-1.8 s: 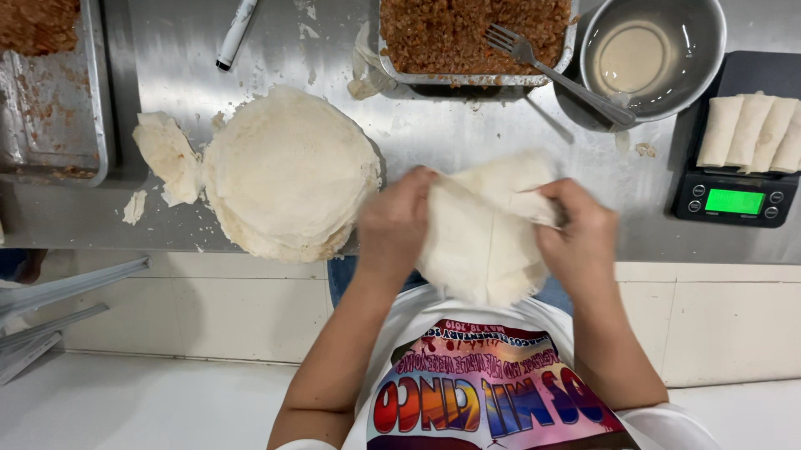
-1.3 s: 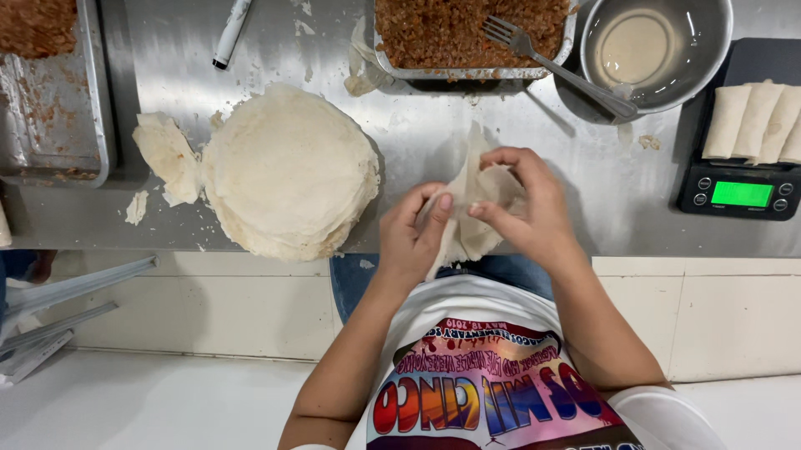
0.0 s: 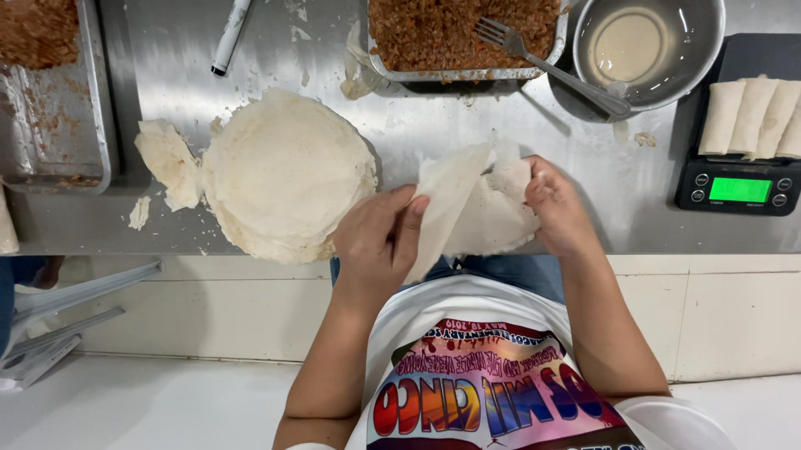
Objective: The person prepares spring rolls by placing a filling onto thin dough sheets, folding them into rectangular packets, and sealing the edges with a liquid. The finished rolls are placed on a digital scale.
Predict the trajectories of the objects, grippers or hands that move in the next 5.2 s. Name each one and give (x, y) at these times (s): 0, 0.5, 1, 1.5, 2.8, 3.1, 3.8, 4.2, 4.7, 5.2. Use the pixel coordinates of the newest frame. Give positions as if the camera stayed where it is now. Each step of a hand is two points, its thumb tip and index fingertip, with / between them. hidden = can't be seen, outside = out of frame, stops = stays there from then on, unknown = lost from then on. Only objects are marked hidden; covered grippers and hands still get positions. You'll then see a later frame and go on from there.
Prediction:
metal fork: (553, 71) (553, 71) (553, 71) (553, 71) (553, 71) (553, 71) (552, 71) (528, 39) (506, 49) (522, 113)
thin dough wrapper for a spring roll: (494, 210) (496, 223) (523, 220) (541, 209) (522, 205) (499, 196) (478, 172) (446, 169) (423, 163) (423, 163)
thin round dough sheet: (448, 200) (407, 195) (431, 179) (432, 198) (229, 172) stops
left hand: (424, 204)/(421, 194) (338, 209)/(392, 188) (416, 230)/(434, 245) (435, 230)/(427, 214) (317, 185)/(312, 163) (438, 193)/(431, 188) (434, 183)/(438, 173) (432, 180)/(422, 163) (460, 239)/(450, 226) (453, 259)/(447, 241)
right hand: (534, 171)/(510, 172) (542, 166)/(494, 160) (552, 221)/(548, 188) (524, 221)/(542, 184) (567, 201)/(577, 179) (535, 188)/(536, 164) (593, 100)/(602, 82) (614, 52)/(574, 31) (536, 54)/(502, 42) (556, 116)/(547, 104)

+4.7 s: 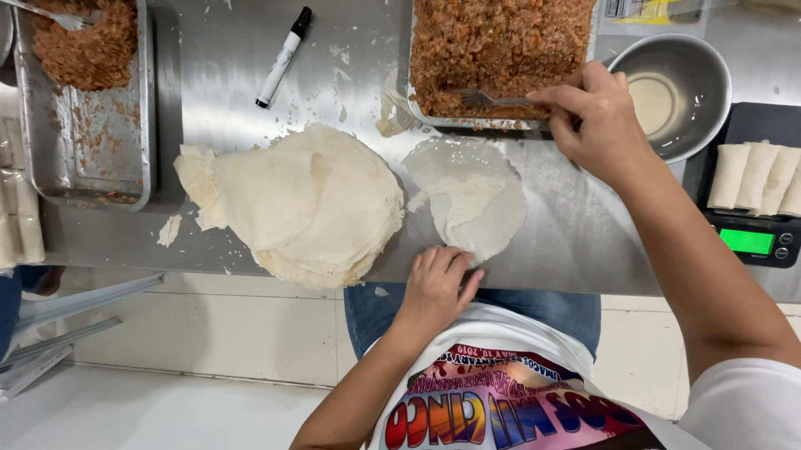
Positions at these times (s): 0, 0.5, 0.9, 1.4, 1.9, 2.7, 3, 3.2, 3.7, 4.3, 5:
metal fork: (532, 100) (544, 158) (540, 228) (560, 182) (581, 131) stops
thin dough wrapper for a spring roll: (467, 196) (467, 196) (467, 196) (474, 245) (462, 236) (461, 230) (458, 227) (456, 227) (469, 234) (485, 236) (487, 235)
left hand: (480, 272)/(471, 259) (472, 290)/(466, 272) (470, 288)/(468, 271) (468, 303)/(470, 296) (456, 236)/(450, 229) (464, 236)/(458, 239) (478, 246)/(476, 245) (463, 258)/(463, 244) (447, 267)/(446, 259) (472, 269)/(473, 264) (470, 252)/(466, 254)
right hand: (560, 106)/(529, 95) (578, 163)/(570, 152) (587, 235)/(569, 226) (652, 179)/(634, 175) (462, 264)/(465, 250) (494, 231)/(495, 220) (509, 246)/(502, 243) (476, 254)/(469, 252) (490, 263)/(469, 255) (490, 260)/(480, 259) (492, 244)/(487, 246)

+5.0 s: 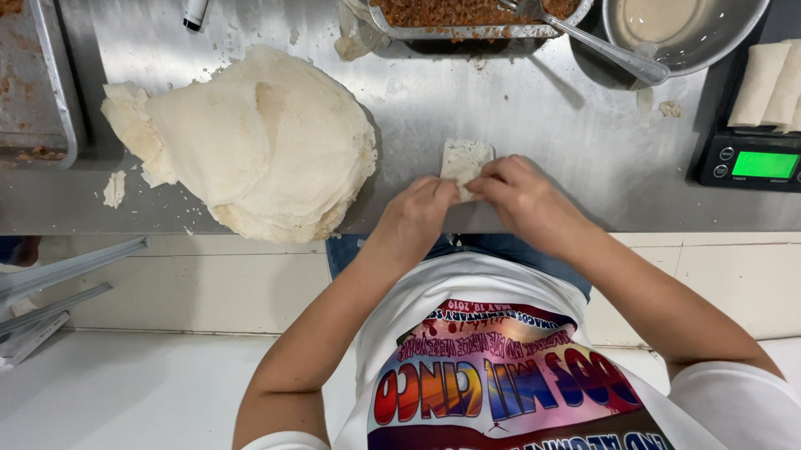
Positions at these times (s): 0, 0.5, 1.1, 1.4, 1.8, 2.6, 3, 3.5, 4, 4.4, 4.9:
thin dough wrapper for a spring roll: (466, 171) (466, 168) (459, 160) (456, 160) (492, 168) (498, 170) (469, 172) (470, 176) (469, 171) (466, 196) (549, 207)
left hand: (455, 196)/(450, 198) (451, 184)/(443, 169) (451, 165)/(441, 157) (441, 172)/(442, 151) (503, 175)/(507, 153) (498, 166)/(512, 141) (461, 159)/(471, 129) (454, 192)/(451, 169) (459, 172)/(466, 158) (462, 204)/(467, 183) (543, 207)/(548, 186)
right hand: (479, 186)/(473, 189) (476, 187)/(473, 184) (470, 156)/(474, 157) (463, 157)/(458, 152) (525, 195)/(511, 170) (633, 142)/(617, 114) (510, 175)/(470, 154) (489, 185)/(477, 177) (475, 167)/(477, 163) (481, 194)/(476, 186) (570, 227)/(568, 199)

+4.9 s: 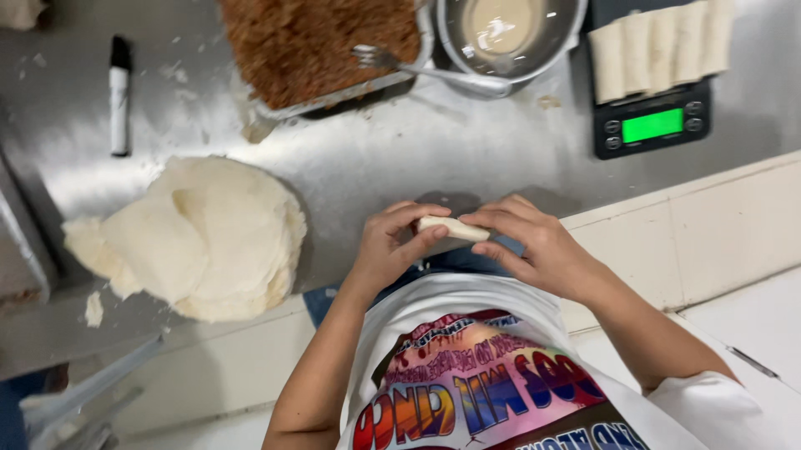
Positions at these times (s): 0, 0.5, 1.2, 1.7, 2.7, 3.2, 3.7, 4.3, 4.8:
thin dough wrapper for a spring roll: (453, 229) (648, 51) hidden hidden hidden hidden hidden (616, 67) (616, 67)
thin round dough sheet: (155, 244) (155, 244) (183, 211) (359, 241) (404, 179) (411, 187) (414, 210) (418, 200) (411, 205)
thin round dough sheet: hidden hidden hidden (340, 250) (391, 183) (395, 196) (394, 223) (397, 217) (387, 230)
left hand: (449, 229)/(448, 209) (481, 196)/(479, 168) (183, 213)/(179, 205) (252, 214)/(274, 210) (375, 262)/(359, 241) (372, 250)/(348, 228) (386, 258)/(372, 245) (366, 231)/(361, 224) (355, 226)/(351, 214)
right hand: (475, 242)/(466, 217) (648, 82)/(659, 66) (423, 193)/(415, 176) (354, 210)/(338, 173) (368, 253)/(366, 252) (378, 241)/(387, 247) (403, 228)/(392, 216) (380, 224)/(375, 221) (355, 210)/(359, 208)

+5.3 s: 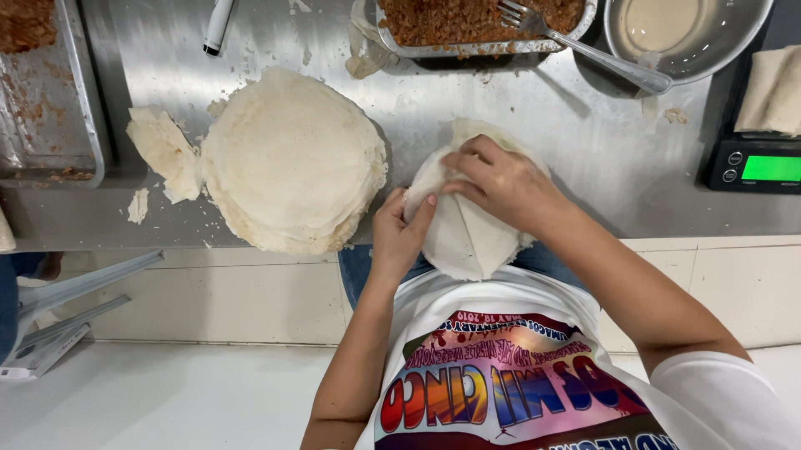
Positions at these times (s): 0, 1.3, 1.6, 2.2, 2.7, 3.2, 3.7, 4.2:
thin round dough sheet: (481, 200) (496, 165) (500, 173) (514, 170) (533, 171) (545, 164) (680, 186) (508, 171)
thin round dough sheet: (457, 210) (451, 172) (448, 179) (448, 173) (453, 186) (456, 165) (331, 186) (296, 158)
left hand: (430, 199)/(432, 195) (487, 213)/(454, 192) (457, 215)/(443, 193) (492, 223)/(472, 204) (452, 220)/(440, 210) (420, 177)/(450, 171) (269, 187)/(270, 191) (449, 193)/(446, 177)
right hand: (451, 178)/(451, 165) (518, 191)/(509, 159) (497, 204)/(504, 174) (495, 218)/(509, 176) (561, 187)/(548, 151) (575, 145)/(553, 131) (721, 168)/(711, 137) (624, 66)/(636, 36)

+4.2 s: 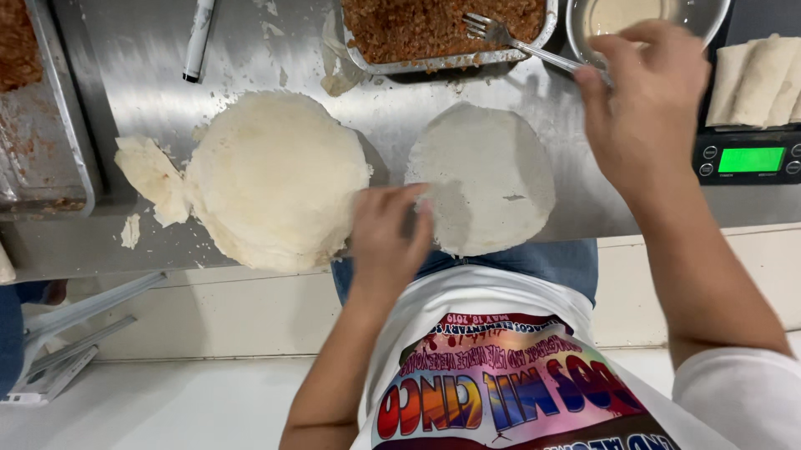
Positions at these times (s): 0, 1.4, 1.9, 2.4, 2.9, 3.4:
metal fork: (549, 58) (549, 109) (520, 199) (547, 32) (567, 27) (548, 200)
thin round dough sheet: (481, 179) (469, 166) (469, 166) (468, 186) (467, 198) (467, 198)
left hand: (422, 204)/(419, 188) (448, 238)/(443, 219) (465, 251)/(454, 234) (460, 243)/(458, 235) (456, 258)/(461, 259) (457, 264)/(459, 260)
right hand: (582, 72)/(591, 42) (592, 113)/(582, 100) (563, 203)/(535, 195) (585, 33)/(564, 24) (613, 17)/(594, 20) (593, 190)/(566, 189)

